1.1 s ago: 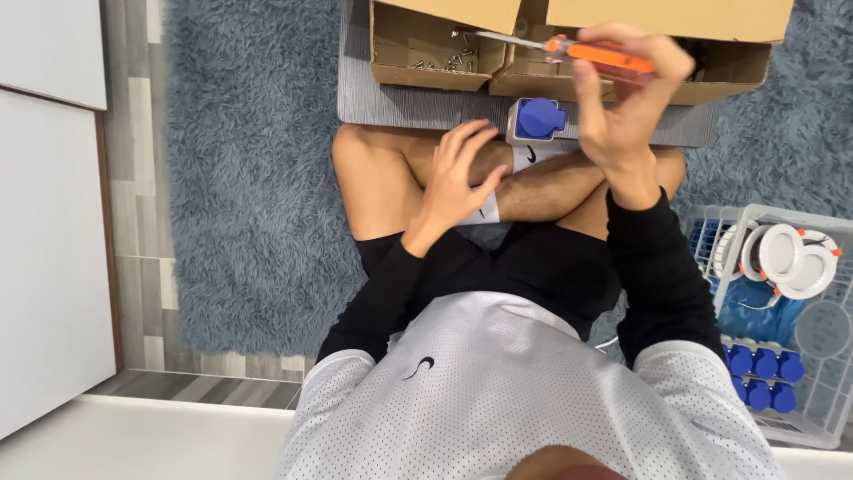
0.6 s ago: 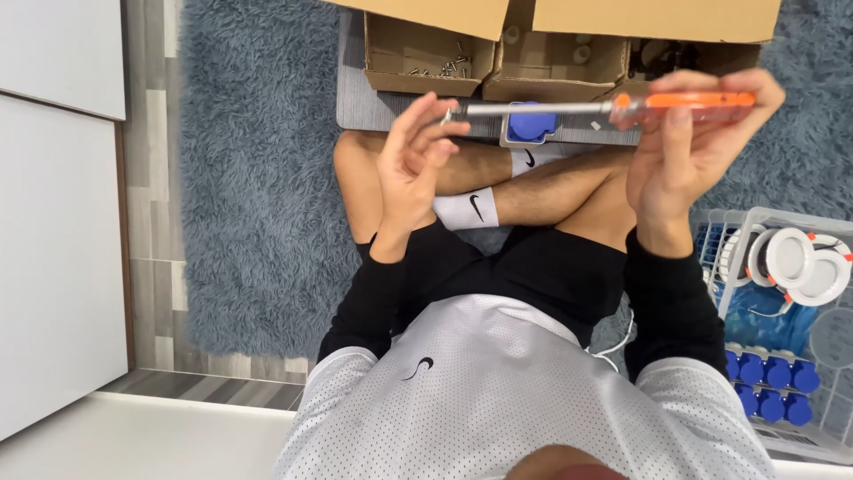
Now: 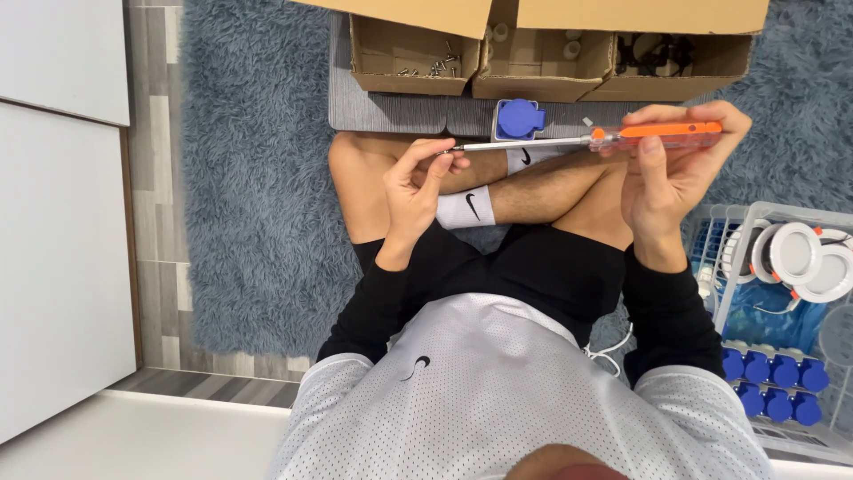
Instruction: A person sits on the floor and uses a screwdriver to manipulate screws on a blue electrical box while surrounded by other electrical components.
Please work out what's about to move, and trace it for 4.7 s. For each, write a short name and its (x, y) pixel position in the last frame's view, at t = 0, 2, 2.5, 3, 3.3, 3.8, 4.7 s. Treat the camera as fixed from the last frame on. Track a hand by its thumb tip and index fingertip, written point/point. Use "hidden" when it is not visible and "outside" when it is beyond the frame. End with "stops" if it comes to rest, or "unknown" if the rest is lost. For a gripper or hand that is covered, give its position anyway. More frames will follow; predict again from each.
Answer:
orange-handled screwdriver: (613, 136) (609, 34) (601, 39) (594, 43) (609, 27) (607, 32) (598, 31)
small silver screw: (452, 149) (539, 92) stops
left hand: (450, 160)/(453, 145) (538, 135)/(532, 108) stops
right hand: (645, 137)/(694, 122) (617, 19)/outside unknown

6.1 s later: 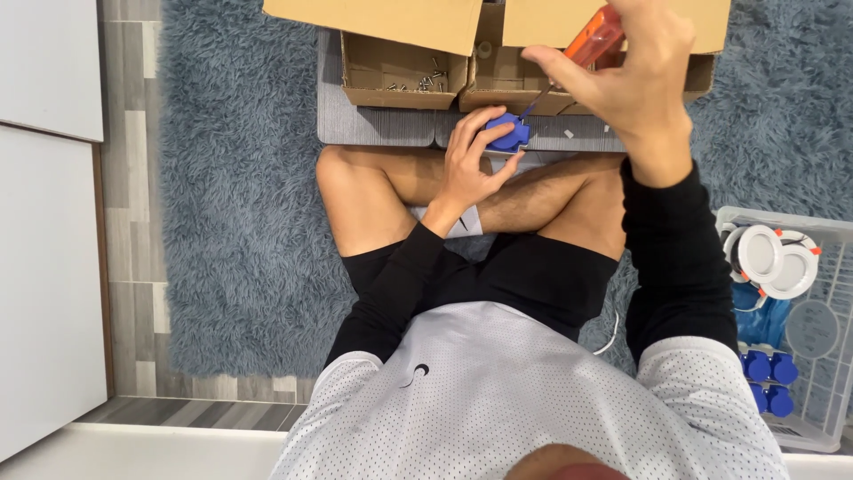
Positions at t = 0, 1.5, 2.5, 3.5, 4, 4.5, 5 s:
orange-handled screwdriver: (582, 49) (570, 58) (568, 68) (605, 125) (492, 93) (516, 89) (584, 150)
small silver screw: hidden hidden hidden hidden hidden (412, 60) (441, 129)
left hand: (519, 152)/(511, 125) (516, 153)/(509, 125) (515, 156)/(508, 130) (520, 174)/(514, 149) (521, 168)/(515, 141) (495, 165)/(474, 139) (438, 149)/(426, 112)
right hand: (526, 42)/outside (547, 69)/(575, 12) (520, 63)/(571, 13) (632, 129)/(659, 99) (492, 103)/(504, 88) (521, 103)/(557, 88) (610, 161)/(660, 149)

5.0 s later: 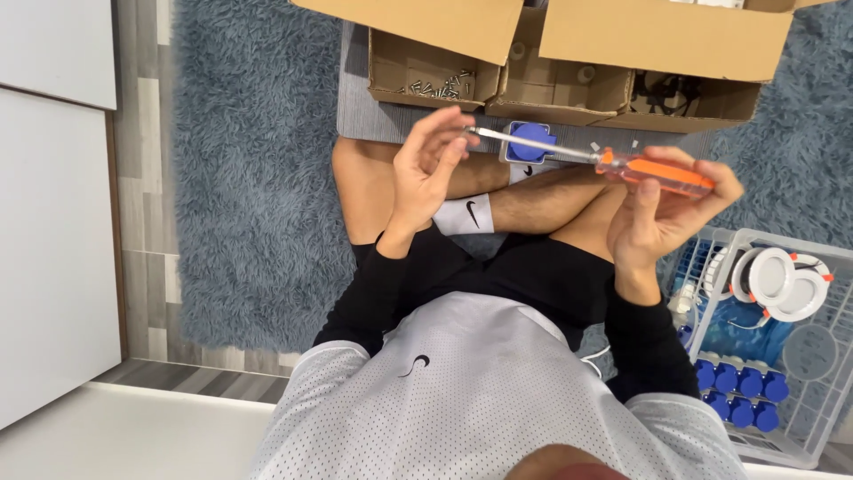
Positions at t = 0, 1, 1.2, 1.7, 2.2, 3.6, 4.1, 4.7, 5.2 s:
orange-handled screwdriver: (620, 164) (633, 183) (665, 180) (669, 173) (622, 153) (603, 138) (601, 143) (591, 146) (604, 137)
small silver screw: (471, 129) (484, 186) (492, 190) (537, 167) (535, 160) stops
left hand: (466, 148)/(457, 110) (479, 194)/(483, 184) (506, 204)/(504, 172) (542, 179)/(538, 142) (539, 166)/(534, 139) stops
right hand: (646, 178)/(703, 171) (654, 194)/(732, 159) (687, 192)/(766, 165) (679, 179)/(772, 165) (625, 166)/(687, 118) (596, 147)/(615, 77) (565, 131)/(618, 94) (596, 167)/(608, 99) (541, 133)/(610, 85)

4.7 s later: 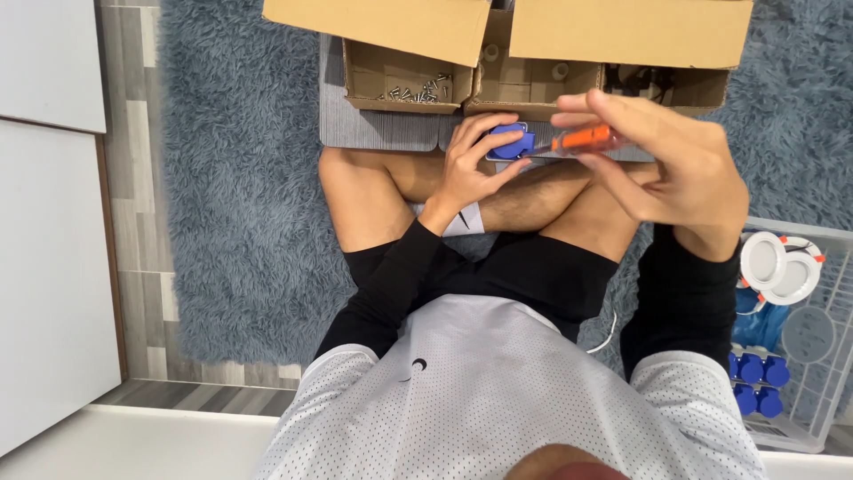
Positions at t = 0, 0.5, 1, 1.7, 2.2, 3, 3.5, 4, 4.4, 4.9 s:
orange-handled screwdriver: (576, 140) (590, 131) (582, 129) (582, 130) (570, 136) (573, 139) (586, 111) (501, 100) (546, 106) (604, 128)
small silver screw: hidden hidden hidden hidden hidden hidden hidden hidden (434, 74) (441, 97)
left hand: (526, 159)/(521, 134) (527, 160)/(522, 135) (527, 162)/(522, 135) (526, 161)/(522, 136) (528, 161)/(523, 135) (528, 162)/(522, 136) (532, 162)/(527, 140) (536, 169)/(527, 140) (511, 160)/(490, 127) (449, 102)/(446, 82)
right hand: (583, 161)/(589, 92) (527, 131)/(591, 79) (567, 141)/(578, 85) (592, 144)/(588, 72) (546, 130)/(572, 87) (542, 143)/(599, 94) (613, 113)/(679, 100) (494, 108)/(509, 89) (550, 114)/(591, 106) (638, 136)/(686, 129)

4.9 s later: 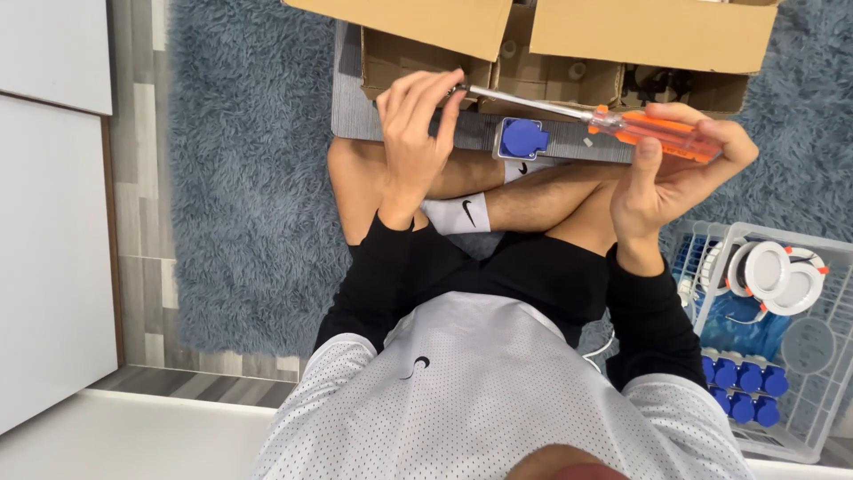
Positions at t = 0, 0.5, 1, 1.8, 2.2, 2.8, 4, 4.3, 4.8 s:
orange-handled screwdriver: (620, 125) (634, 154) (625, 185) (532, 194) (441, 151) (454, 114) (492, 100) (497, 110) (503, 107)
small silver screw: (456, 88) (475, 126) (481, 179) (473, 186) (469, 190) (492, 149) (501, 151) stops
left hand: (463, 95)/(461, 75) (467, 132)/(473, 113) (467, 186)/(485, 173) (527, 219)/(530, 173) (467, 163)/(432, 113) (473, 123)/(426, 88) (511, 123)/(513, 69) (484, 98)/(516, 67) (522, 135)/(529, 76)
right hand: (653, 135)/(703, 129) (667, 162)/(721, 158) (646, 197)/(708, 179) (510, 208)/(542, 171) (519, 160)/(548, 127) (492, 156)/(523, 127) stops

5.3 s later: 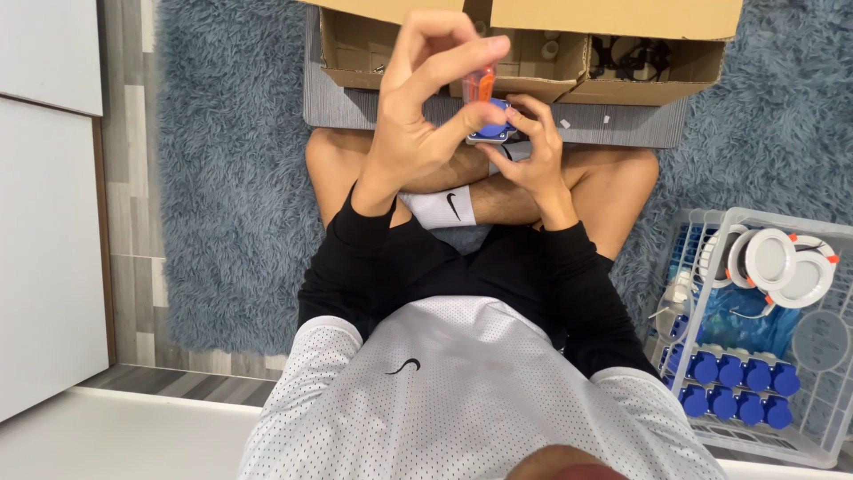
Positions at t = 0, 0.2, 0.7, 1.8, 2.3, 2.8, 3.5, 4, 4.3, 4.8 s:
orange-handled screwdriver: (481, 87) (483, 85) (479, 94) (483, 89) (480, 101) (488, 105) (489, 106) (484, 104) (481, 103) (481, 90)
left hand: (512, 117)/(503, 53) (482, 83)/(501, 44) (471, 80)/(506, 50) (487, 96)/(497, 48) (480, 94)/(502, 56) (499, 114)/(513, 72) (489, 121)/(494, 88) unknown

